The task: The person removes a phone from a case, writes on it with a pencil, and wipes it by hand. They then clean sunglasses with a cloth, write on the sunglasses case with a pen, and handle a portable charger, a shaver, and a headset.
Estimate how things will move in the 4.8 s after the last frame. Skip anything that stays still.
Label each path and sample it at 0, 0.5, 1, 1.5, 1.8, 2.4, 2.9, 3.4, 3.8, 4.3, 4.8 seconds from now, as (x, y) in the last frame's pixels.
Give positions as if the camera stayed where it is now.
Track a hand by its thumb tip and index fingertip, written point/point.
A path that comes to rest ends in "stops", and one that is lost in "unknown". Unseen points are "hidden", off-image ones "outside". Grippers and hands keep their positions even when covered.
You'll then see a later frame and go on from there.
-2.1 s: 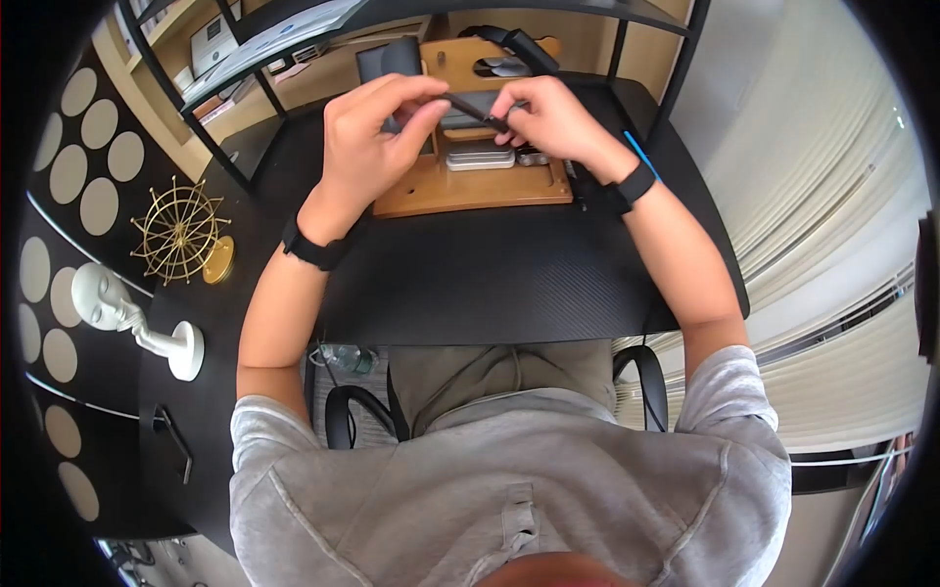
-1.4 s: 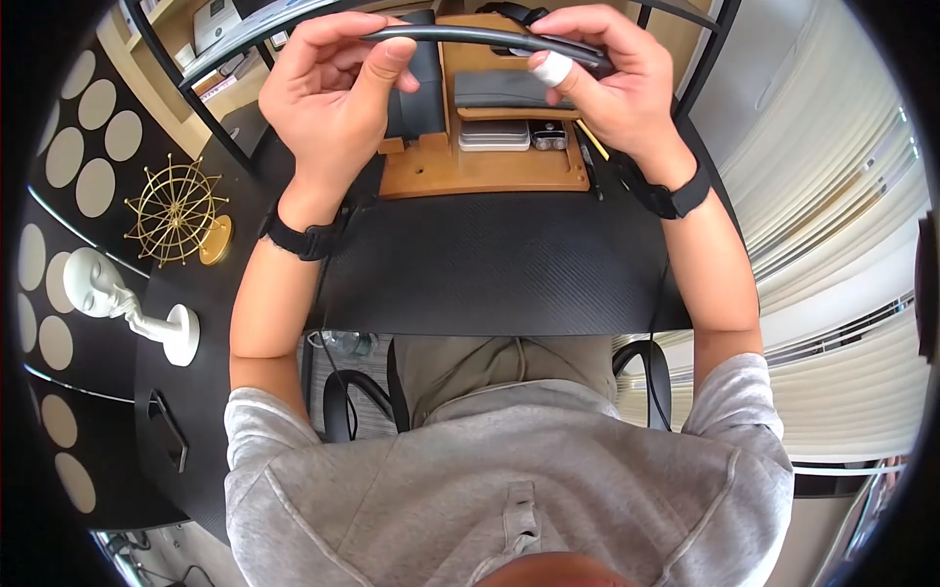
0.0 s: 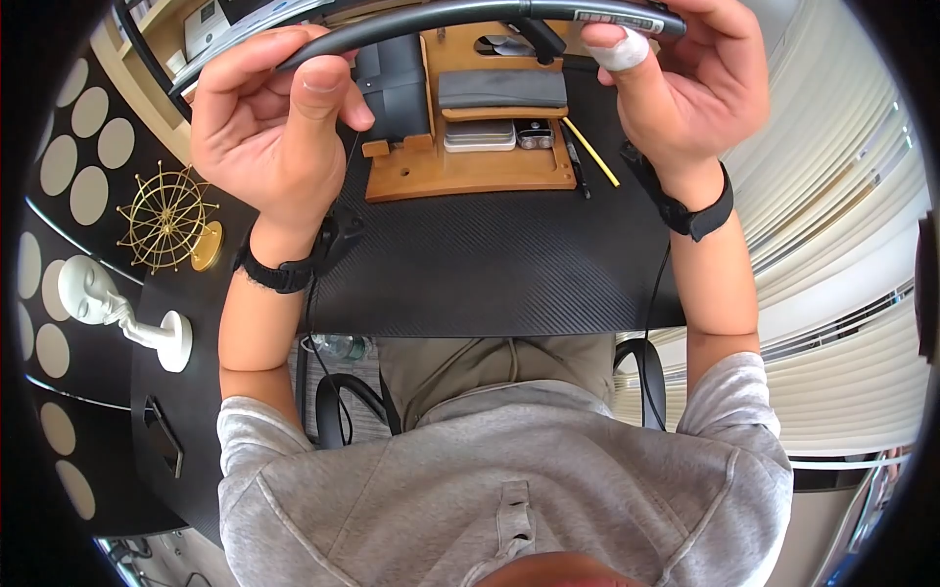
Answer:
dark gray capped pen: (482, 9) (472, 8) (469, 13) (455, 18) (474, 14) (511, 53) (518, 74) (500, 151) stops
yellow pencil: (592, 151) (592, 151) (592, 151) (592, 151) (592, 151) (592, 151) (592, 151) (592, 151) (592, 151) (606, 125) (529, 53)
left hand: (319, 75)/(286, 35) (299, 78)/(305, 44) (270, 81)/(308, 51) (278, 77)/(292, 39) (326, 82)/(297, 49) (467, 134)/(440, 108) (446, 128)/(438, 88) (427, 191)/(434, 142) (418, 190)/(430, 139) (427, 181)/(437, 134) (445, 91)/(438, 55)
right hand: (569, 45)/outside (571, 34)/outside (556, 55)/(611, 5) (543, 53)/(600, 9) (571, 35)/outside (569, 23)/outside (576, 66)/(580, 54) (554, 151)/(550, 140) (584, 119)/(585, 106) (603, 124)/(605, 117) (612, 70)/(584, 61)

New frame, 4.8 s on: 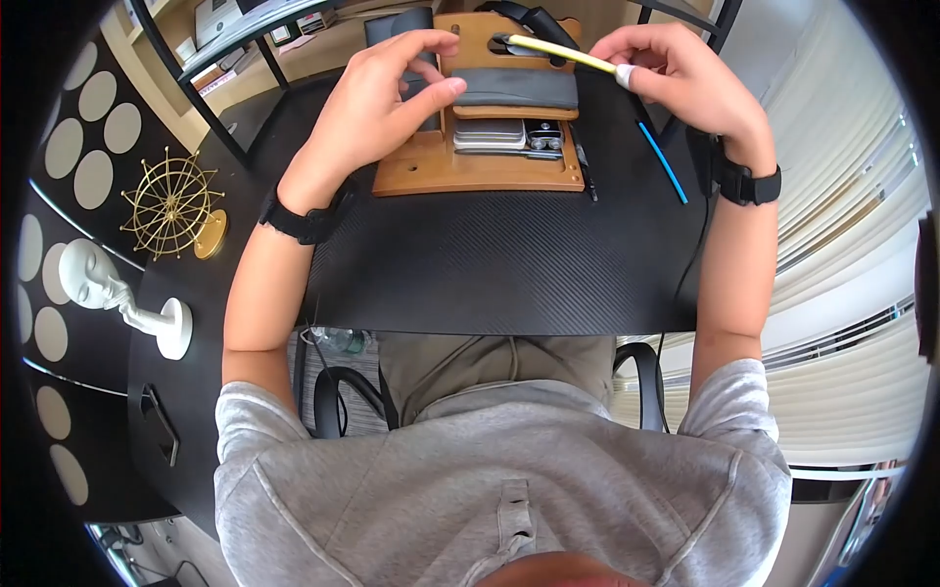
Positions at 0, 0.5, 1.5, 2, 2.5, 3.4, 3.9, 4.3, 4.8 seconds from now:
yellow pencil: (576, 56) (483, 43) (451, 103) (468, 88) (459, 91) (476, 74) (494, 50) (483, 52) (507, 48)
blue pencil: (662, 160) (662, 160) (662, 160) (662, 160) (667, 168) (644, 134) (561, 46) (556, 65) (572, 67)
left hand: (461, 88)/(455, 51) (426, 56)/(432, 31) (393, 25)/(417, 4) (408, 34)/(420, 14) (413, 36)/(424, 19) (403, 31)/(417, 14) (438, 53)/(449, 35) (435, 52)/(437, 49) (477, 93)/(465, 85)
right hand: (627, 75)/(599, 64) (593, 65)/(575, 52) (627, 111)/(634, 101) (645, 139)/(653, 129) (642, 145)/(651, 133) (621, 100)/(632, 110) (526, 60)/(521, 46) (522, 82)/(526, 75) (520, 78)/(522, 68)

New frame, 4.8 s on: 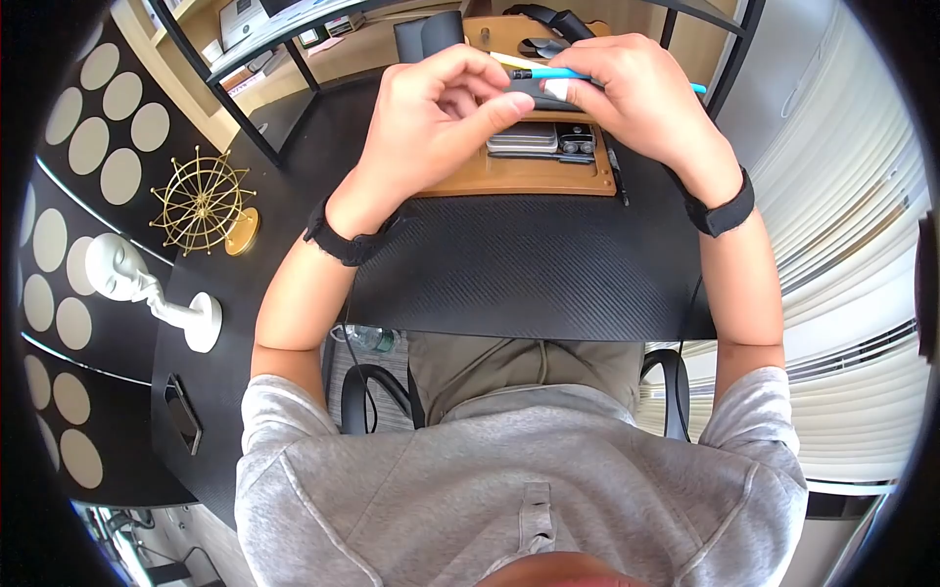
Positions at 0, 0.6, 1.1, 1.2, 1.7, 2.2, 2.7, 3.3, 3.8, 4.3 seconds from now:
yellow pencil: (549, 69) (550, 69) (565, 55) (566, 55) (555, 59) (551, 66) (545, 73) (540, 54) (533, 48) (562, 45)
blue pencil: (605, 76) (584, 76) (569, 61) (570, 61) (557, 64) (549, 63) (545, 64) (538, 65) (532, 57) (563, 57)
left hand: (510, 98)/(498, 90) (505, 80)/(490, 82) (476, 55)/(463, 83) (474, 55)/(458, 87) (499, 82)/(482, 50) (490, 76)/(487, 54) (474, 57)/(494, 49) (476, 62)/(488, 37) (463, 50)/(473, 44) (473, 68)/(474, 60)
right hand: (552, 83)/(554, 73) (555, 83)/(553, 71) (578, 68)/(571, 54) (578, 68)/(572, 55) (568, 74)/(566, 61) (561, 79)/(559, 57) (554, 83)/(554, 65) (563, 79)/(544, 47) (567, 73)/(551, 42) (603, 73)/(598, 52)

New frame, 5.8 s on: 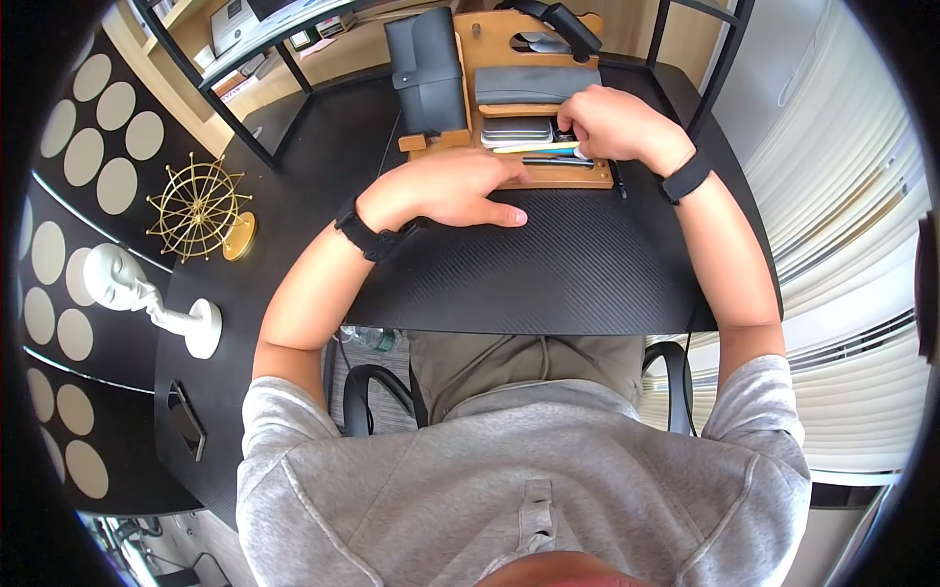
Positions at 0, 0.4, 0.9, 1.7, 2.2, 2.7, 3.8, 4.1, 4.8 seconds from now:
left hand: (519, 219)/(519, 181) (512, 225)/(521, 178) (513, 242)/(524, 190) (513, 246)/(522, 198) (513, 247)/(520, 200) (515, 246)/(522, 199) (519, 234)/(529, 185) (520, 236)/(533, 184) (515, 225)/(521, 171)
right hand: (589, 144)/(569, 124) (598, 131)/(587, 116) (612, 158)/(599, 137) (613, 151)/(606, 136) (611, 144)/(606, 138) (603, 146)/(604, 140) (619, 147)/(623, 141) (612, 150)/(622, 142) (621, 145)/(632, 139)

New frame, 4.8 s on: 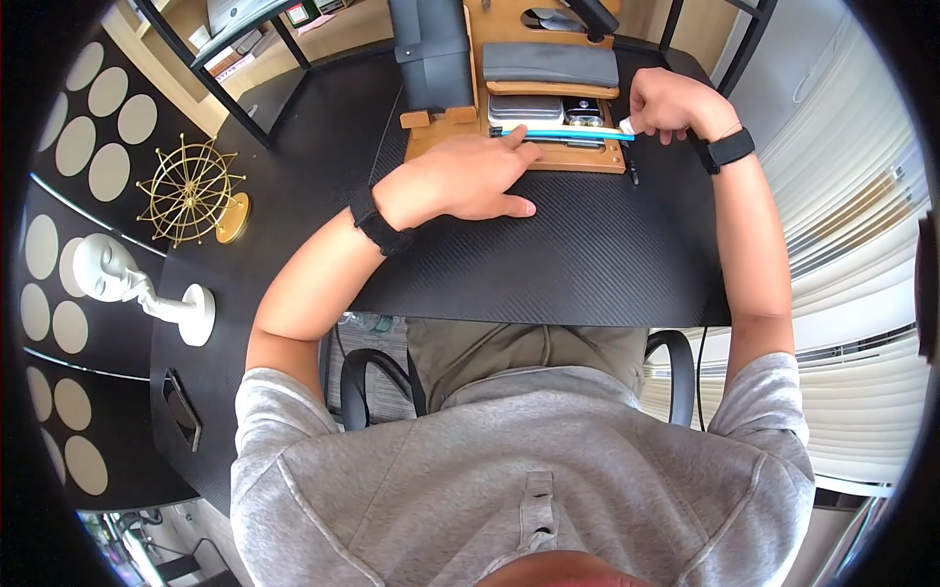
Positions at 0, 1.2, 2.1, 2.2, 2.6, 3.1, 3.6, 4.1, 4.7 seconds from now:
black and silver click pen: (630, 158) (630, 158) (630, 158) (630, 158) (630, 158) (646, 143) (640, 143) (643, 144) (660, 121)
left hand: (525, 209)/(531, 152) (529, 225)/(542, 169) (530, 207)/(525, 168) (531, 207)/(526, 167) (534, 208)/(538, 169) (532, 204)/(530, 169) (533, 210)/(530, 174) (532, 210)/(530, 172) (533, 194)/(533, 149)
right hand: (637, 131)/(648, 124) (635, 132)/(635, 130) (628, 146)/(632, 137) (630, 144)/(634, 135) (632, 119)/(646, 127) (639, 135)/(649, 135) (645, 149)/(644, 129) (647, 143)/(640, 121) (662, 118)/(669, 116)

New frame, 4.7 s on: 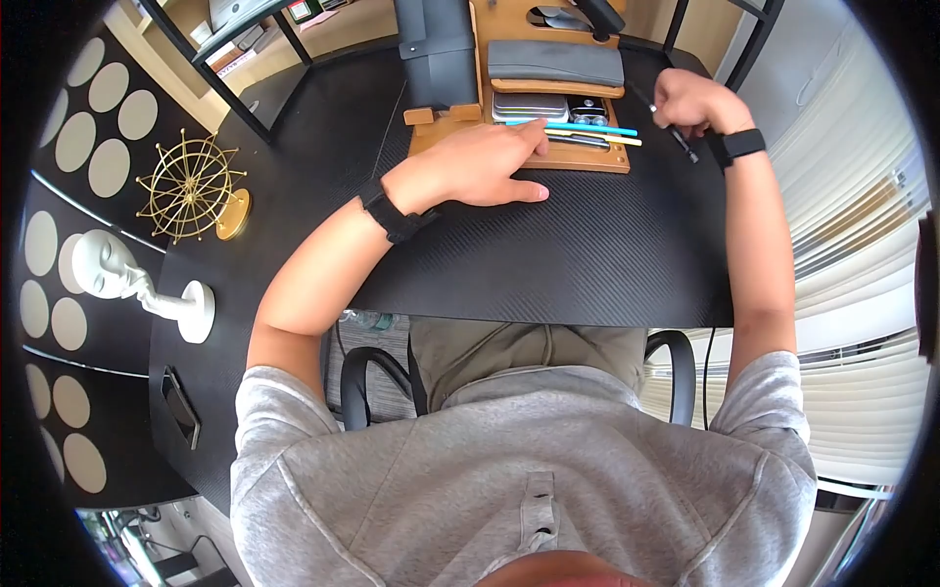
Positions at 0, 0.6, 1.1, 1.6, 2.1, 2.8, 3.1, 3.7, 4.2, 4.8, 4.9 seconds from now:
black and silver click pen: (665, 122) (644, 7) (601, 39) outside (605, 17) (635, 49) (648, 50) (589, 22) (539, 52) (543, 64) (546, 62)
left hand: (537, 193)/(538, 148) (540, 195)/(540, 145) (529, 70)/(530, 49) (466, 25)/outside (503, 50)/(492, 13) (510, 68)/(499, 31) (517, 67)/(507, 32) (500, 48)/(493, 12) (525, 74)/(518, 51) (531, 73)/(509, 67) (541, 76)/(508, 71)
right hand: (667, 119)/(674, 117) (660, 21)/(644, 6) (628, 51)/(610, 21) outside (743, 52)/(639, 12) (763, 120)/(642, 52) (778, 112)/(657, 47) (694, 33)/(625, 22) (558, 51)/(539, 53) (555, 39)/(603, 100) (558, 39)/(608, 100)

